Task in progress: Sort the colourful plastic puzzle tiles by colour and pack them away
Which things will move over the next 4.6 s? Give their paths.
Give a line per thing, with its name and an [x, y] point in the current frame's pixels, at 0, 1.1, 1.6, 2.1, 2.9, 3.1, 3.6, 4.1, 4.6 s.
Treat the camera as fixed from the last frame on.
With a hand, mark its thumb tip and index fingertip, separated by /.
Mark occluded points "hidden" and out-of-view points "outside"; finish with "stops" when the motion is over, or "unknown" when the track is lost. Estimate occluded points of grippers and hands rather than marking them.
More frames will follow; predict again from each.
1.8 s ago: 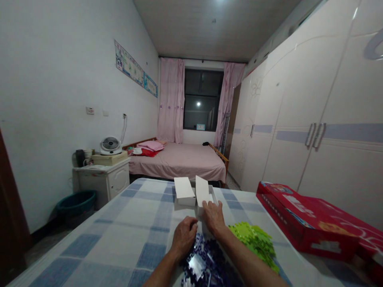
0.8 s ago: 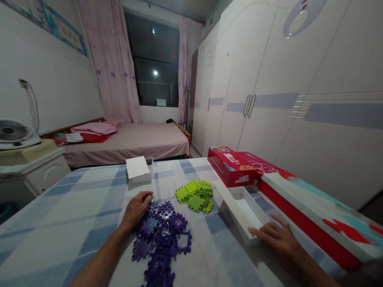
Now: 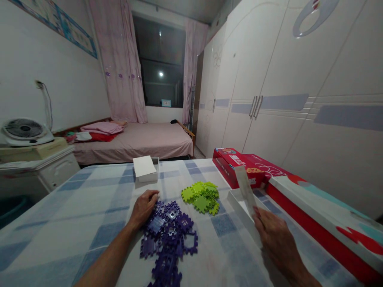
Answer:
long white box: [244, 214] [244, 214] [256, 216] [277, 214] stops
white card with light bulb print: [247, 195] [139, 182] [138, 183] [138, 183] [141, 183] stops
few green puzzle tiles: hidden hidden hidden hidden [203, 191] [199, 191] [201, 187] [226, 175] [273, 207]
left hand: [157, 194]/[160, 193] [129, 189]/[132, 182] [128, 190]/[131, 181] [128, 190]/[134, 180] [130, 188]/[134, 179] stops
right hand: [254, 222]/[245, 210] [226, 211]/[226, 195] [262, 230]/[254, 231] [280, 226]/[276, 230] [199, 199]/[203, 179] [195, 201]/[197, 181] [205, 192]/[202, 183] [221, 176]/[219, 175] [263, 189]/[263, 185]

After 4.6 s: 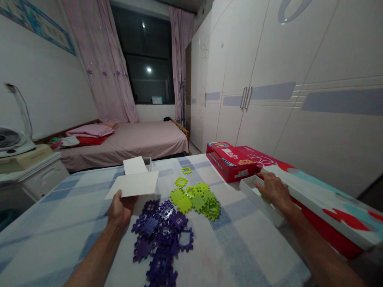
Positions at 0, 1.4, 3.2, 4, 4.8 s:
bunch of green puzzle tiles: [184, 194] hidden [263, 183] [260, 188] hidden
bunch of green puzzle tiles: [203, 200] [203, 200] [203, 200] [197, 197] [250, 174]

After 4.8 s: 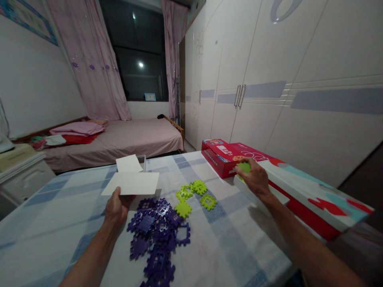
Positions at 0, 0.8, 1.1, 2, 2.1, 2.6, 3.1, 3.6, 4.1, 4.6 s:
bunch of green puzzle tiles: [244, 169] [251, 180] [249, 180] [254, 187] stops
bunch of green puzzle tiles: [206, 201] [206, 201] [206, 201] [206, 201] [206, 201] [206, 201] [206, 201] [209, 205] [185, 206] hidden
right hand: [236, 168]/[238, 163] [252, 177]/[248, 175] [251, 179]/[246, 175] [252, 173]/[252, 173] [257, 168]/[256, 168] [256, 188]/[251, 186] [234, 186]/[230, 183] [208, 201]/[208, 199] [187, 215]/[181, 207] unknown

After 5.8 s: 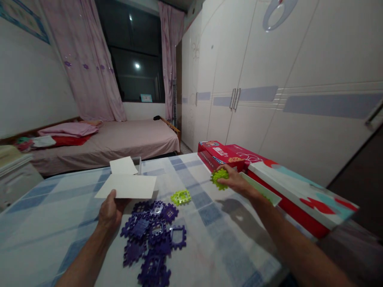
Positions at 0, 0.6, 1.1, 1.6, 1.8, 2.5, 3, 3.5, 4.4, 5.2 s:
white card with light bulb print: [127, 187] [127, 186] [126, 186] [130, 188] [130, 186] [130, 186] [128, 186] [125, 185] [198, 190] [188, 231]
bunch of green puzzle tiles: [220, 178] [262, 194] [259, 195] stops
small stack of green puzzle tiles: [181, 197] [181, 197] [181, 197] [181, 197] [181, 197] [182, 196] [241, 174] [242, 180] [249, 184] [249, 184]
left hand: [115, 191]/[120, 184] [116, 192]/[121, 184] [116, 192]/[118, 183] [116, 191]/[120, 184] [116, 191]/[120, 184] [116, 192]/[121, 185] [117, 192]/[120, 185] [115, 191]/[119, 184] [175, 207]/[182, 210] [173, 222]/[172, 228]
right hand: [218, 181]/[218, 173] [265, 187]/[260, 186] [259, 187]/[256, 189] [253, 187]/[254, 190] [237, 185]/[237, 188] [181, 204]/[178, 192] [239, 176]/[240, 170] [237, 177]/[235, 172] [201, 218]/[210, 182] [211, 257]/[209, 219]

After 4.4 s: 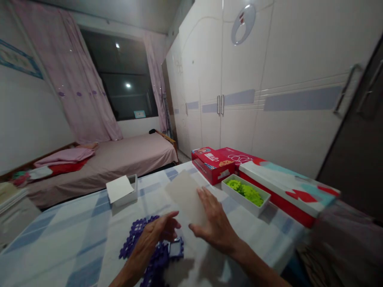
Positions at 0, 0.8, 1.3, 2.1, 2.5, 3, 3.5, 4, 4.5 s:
white card with light bulb print: [189, 199] [182, 241] [190, 234] [241, 186] [244, 189] stops
small white box: [126, 195] [126, 195] [126, 195] [126, 195] [126, 195] [126, 195] [126, 195] [123, 186] [192, 194]
small plain white card: [119, 188] [119, 188] [119, 188] [119, 188] [119, 188] [119, 188] [119, 188] [123, 181] [179, 189]
left hand: [167, 219]/[175, 220] [166, 234]/[168, 240] [166, 237]/[173, 237] [159, 233]/[165, 232] [158, 232]/[166, 231] [155, 221]/[162, 220] [132, 200]/[132, 190] [135, 195]/[138, 195] [200, 208]/[200, 211]
right hand: [193, 225]/[200, 189] [205, 263]/[201, 226] [203, 266]/[203, 217] [240, 195]/[244, 183] [245, 199]/[251, 186] [220, 198]/[220, 187] [207, 207]/[203, 198] [206, 208]/[202, 200] [208, 195]/[206, 189]

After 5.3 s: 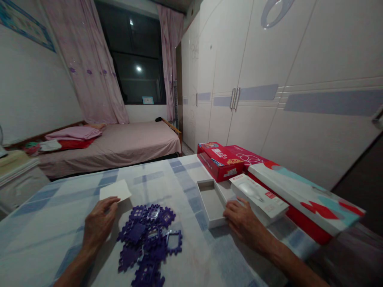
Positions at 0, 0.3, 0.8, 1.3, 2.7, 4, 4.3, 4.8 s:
small white box: [213, 203] [220, 207] stops
bunch of purple puzzle tiles: [156, 217] [156, 217] [156, 217] [156, 217] [160, 204] [219, 208] stops
bunch of purple puzzle tiles: [148, 273] [148, 273] [148, 273] [148, 273] [148, 273] [141, 258] [151, 231] [158, 222]
left hand: [117, 203]/[120, 200] [124, 207]/[125, 205] [125, 208]/[127, 206] [125, 208]/[128, 206] [129, 208]/[133, 205] stops
right hand: [228, 220]/[224, 223] [256, 203]/[261, 187] [257, 202]/[270, 190] [256, 202]/[266, 190] [163, 206]/[161, 204] [135, 275]/[141, 228] [141, 247]/[149, 211] [152, 228]/[152, 214]

